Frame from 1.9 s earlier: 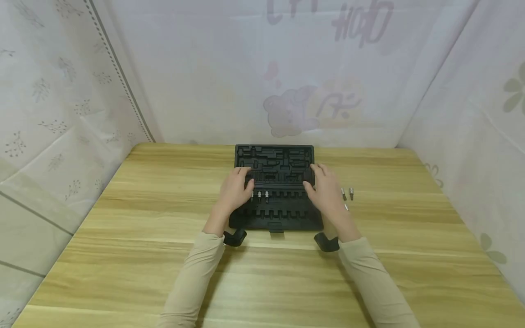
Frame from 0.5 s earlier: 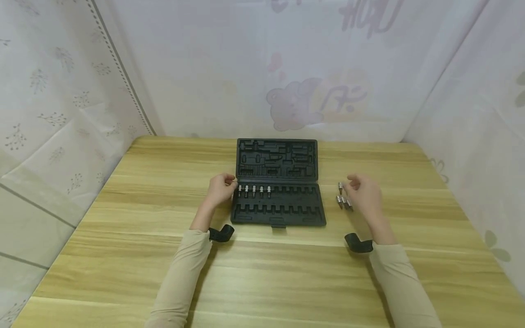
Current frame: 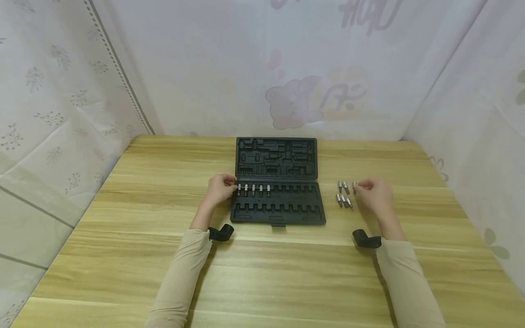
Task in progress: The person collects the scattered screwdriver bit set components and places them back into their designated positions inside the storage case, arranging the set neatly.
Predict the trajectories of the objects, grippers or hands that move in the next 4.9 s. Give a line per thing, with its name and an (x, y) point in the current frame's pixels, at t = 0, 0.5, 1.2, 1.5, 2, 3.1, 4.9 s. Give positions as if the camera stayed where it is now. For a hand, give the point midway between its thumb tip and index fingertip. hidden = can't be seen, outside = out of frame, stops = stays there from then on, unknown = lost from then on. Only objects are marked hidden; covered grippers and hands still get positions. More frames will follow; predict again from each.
silver screwdriver bit socket: (354, 188) (355, 189) (354, 188) (354, 188) (353, 187) (354, 187) (320, 181)
right hand: (368, 186) (367, 184) (365, 184) (365, 185) (365, 186) (363, 184) (331, 181)

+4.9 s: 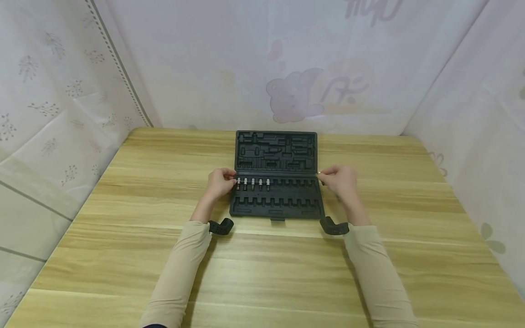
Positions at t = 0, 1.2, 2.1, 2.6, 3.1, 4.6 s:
silver screwdriver bit socket: (320, 176) (296, 174) (278, 179) (275, 182) stops
right hand: (331, 176) (307, 174) (289, 177) stops

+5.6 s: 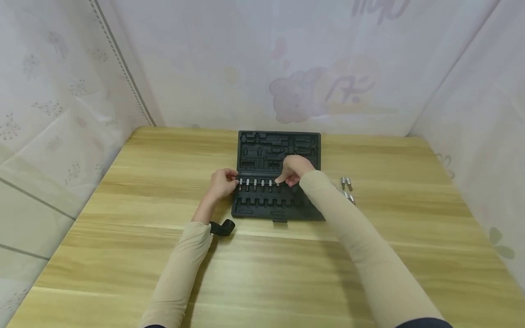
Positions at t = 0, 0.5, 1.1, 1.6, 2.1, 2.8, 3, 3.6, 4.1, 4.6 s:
right hand: (289, 182) (290, 182) (290, 184) (290, 180) (296, 177) (312, 175) (316, 174) (333, 171) (347, 172) (357, 174)

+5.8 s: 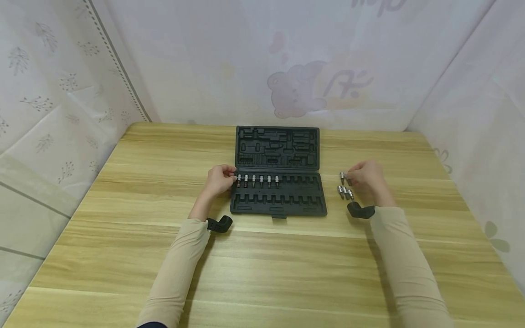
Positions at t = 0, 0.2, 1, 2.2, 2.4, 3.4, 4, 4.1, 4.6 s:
silver screwdriver bit socket: (348, 178) (348, 178) (349, 176) (326, 172) (322, 173) (299, 174) (285, 177) stops
right hand: (359, 176) (358, 177) (360, 172) (337, 167) (333, 166) (308, 169) (294, 174) stops

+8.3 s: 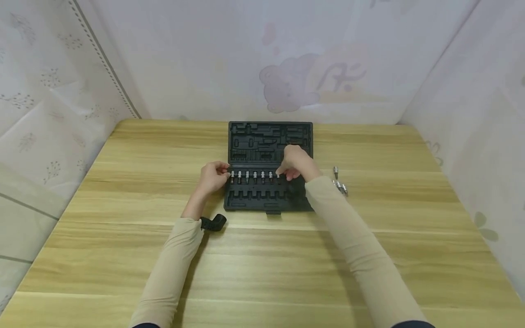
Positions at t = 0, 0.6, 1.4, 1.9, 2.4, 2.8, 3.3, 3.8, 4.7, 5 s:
right hand: (290, 169) (291, 163) (304, 159) (314, 159) (324, 157) (334, 158) (344, 160) (347, 164) (347, 168) (346, 168)

